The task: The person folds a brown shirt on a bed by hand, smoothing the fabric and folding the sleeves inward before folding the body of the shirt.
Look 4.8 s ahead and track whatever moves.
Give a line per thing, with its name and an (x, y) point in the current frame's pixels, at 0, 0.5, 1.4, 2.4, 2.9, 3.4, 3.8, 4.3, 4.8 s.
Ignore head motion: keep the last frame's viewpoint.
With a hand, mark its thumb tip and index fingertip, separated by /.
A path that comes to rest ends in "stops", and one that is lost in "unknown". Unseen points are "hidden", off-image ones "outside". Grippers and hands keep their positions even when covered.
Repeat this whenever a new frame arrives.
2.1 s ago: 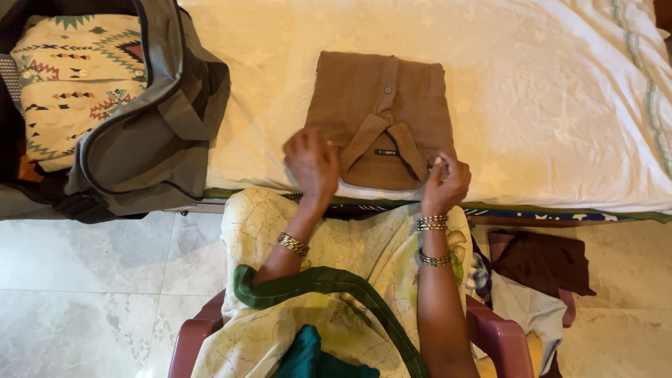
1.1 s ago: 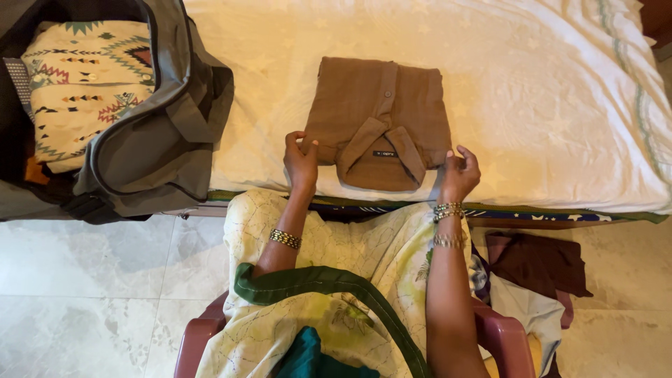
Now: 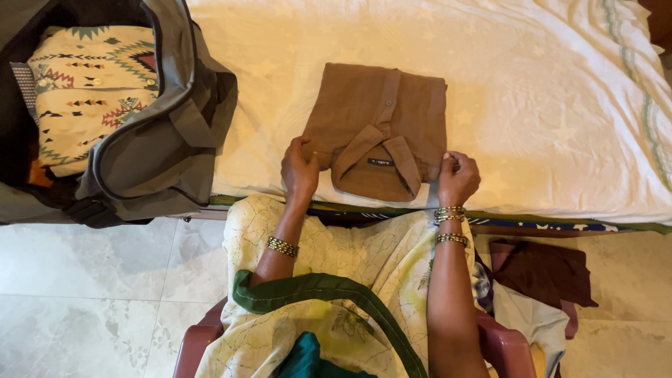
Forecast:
left hand: (314, 153)/(305, 139) (319, 146)/(305, 137) (310, 141)/(303, 133) (321, 146)/(306, 135) (324, 145)/(313, 132) (324, 149)/(310, 135) (326, 153)/(310, 138) (365, 155)/(357, 120) (361, 157)/(352, 125)
right hand: (448, 155)/(450, 155) (473, 95)/(460, 89) (454, 87)/(445, 83) (457, 149)/(459, 139) (458, 150)/(461, 138) (458, 151)/(452, 152) (442, 165)/(449, 152) (397, 149)/(410, 118) (397, 163)/(406, 135)

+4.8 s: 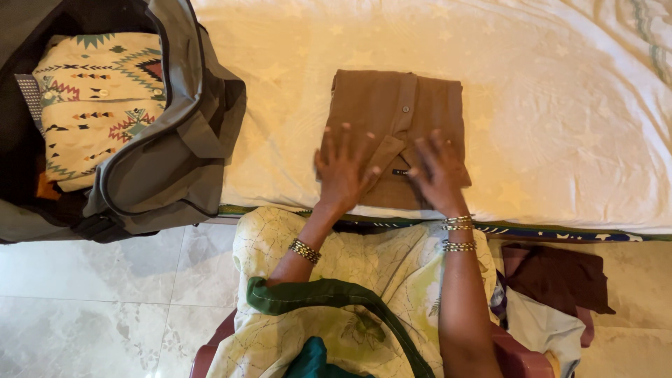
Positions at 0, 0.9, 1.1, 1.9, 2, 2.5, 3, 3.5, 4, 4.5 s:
brown collared shirt: (394, 135) (406, 151) (430, 175) (384, 170) (385, 173) (389, 168) (385, 169) stops
left hand: (376, 169)/(367, 136) (350, 159)/(352, 145) (349, 154)/(347, 136) (331, 137)/(318, 122) (335, 137)/(320, 122) (327, 117)/(323, 118) (335, 117)/(325, 110) (381, 162)/(377, 137) (373, 155)/(373, 134) (367, 180)/(360, 149)
right hand: (413, 173)/(422, 144) (478, 184)/(475, 167) (518, 174)/(522, 168) (457, 143)/(463, 137) (441, 145)/(459, 136) (460, 134)/(469, 135) (448, 131)/(455, 133) (377, 162)/(391, 136) (372, 152)/(382, 131) (381, 175)/(398, 148)

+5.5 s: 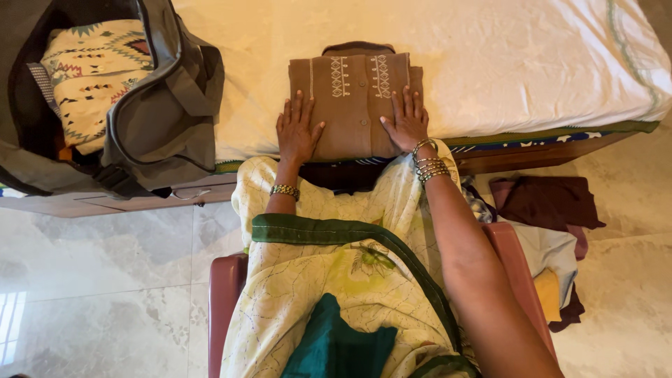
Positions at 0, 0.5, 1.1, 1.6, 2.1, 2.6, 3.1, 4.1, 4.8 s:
left hand: (323, 124)/(311, 97) (312, 137)/(304, 115) (375, 175)/(378, 144) (373, 175)/(376, 142) (372, 176)/(376, 142) (371, 175)/(373, 144) (356, 110)/(347, 85) (347, 106)/(344, 84) (324, 82)/(316, 62)
right hand: (382, 119)/(395, 92) (383, 123)/(395, 96) (388, 117)/(392, 109) (362, 87)/(371, 96) (370, 81)/(373, 86) (375, 79)/(377, 85) (394, 124)/(395, 120) (376, 121)/(383, 119) (351, 84)/(353, 65)

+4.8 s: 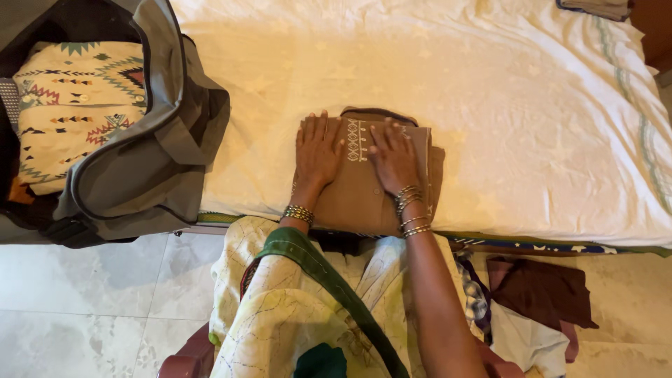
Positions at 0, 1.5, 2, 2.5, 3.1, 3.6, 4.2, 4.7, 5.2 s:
left hand: (342, 141)/(337, 117) (380, 176)/(373, 147) (375, 152)/(369, 127) (357, 140)/(349, 111) (324, 217)/(315, 181) (320, 226)/(335, 200) (317, 185)/(306, 174) (317, 174)/(307, 182) (316, 175)/(307, 174)
right hand: (371, 149)/(376, 127) (413, 136)/(416, 121) (393, 163)/(407, 140) (419, 148)/(429, 129) (420, 161)/(431, 143) (395, 229)/(424, 203) (429, 195)/(436, 202) (427, 183)/(435, 194) (386, 206)/(411, 184)

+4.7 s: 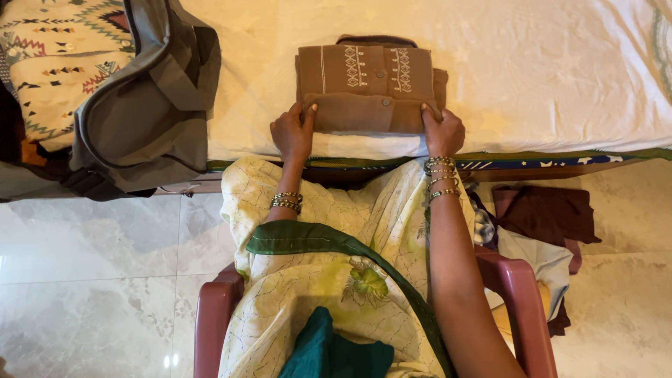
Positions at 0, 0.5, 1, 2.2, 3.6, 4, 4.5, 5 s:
brown collared shirt: (370, 88) (370, 87) (369, 88) (370, 91) (368, 110) (368, 108) (366, 112) (365, 142)
left hand: (315, 105)/(306, 116) (315, 106)/(305, 108) (313, 107)/(304, 110) (312, 126)/(307, 114) (318, 154)/(300, 123) (319, 148)/(302, 114) (320, 126)/(301, 87) (317, 132)/(293, 91)
right hand: (425, 106)/(434, 118) (386, 130)/(409, 102) (387, 132)/(426, 99) (392, 142)/(439, 104) (425, 146)/(442, 128) (425, 139)/(442, 121) (416, 105)/(437, 78) (415, 108)/(441, 81)

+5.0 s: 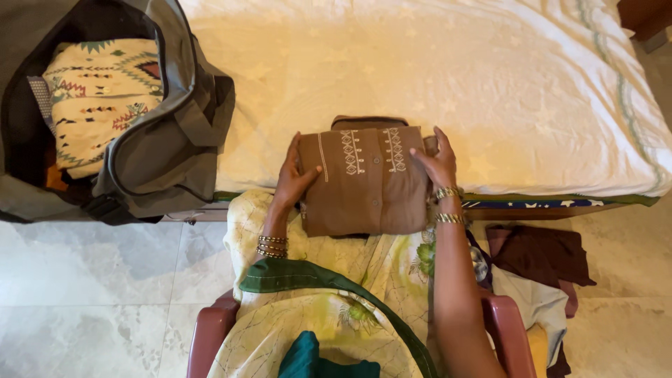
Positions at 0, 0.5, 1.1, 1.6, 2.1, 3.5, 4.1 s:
brown collared shirt: (364, 178) (371, 118) (365, 121) stops
left hand: (320, 168)/(300, 131) (315, 103)/(274, 61) (296, 175)/(309, 152) (302, 170)/(308, 150) (314, 171)/(317, 164) (349, 183)/(352, 158) (337, 168)/(334, 165)
right hand: (411, 149)/(435, 125) (445, 86)/(459, 47) (419, 173)/(417, 152) (417, 173)/(416, 151) (364, 183)/(353, 171) (420, 169)/(433, 160) (419, 169)/(422, 158)

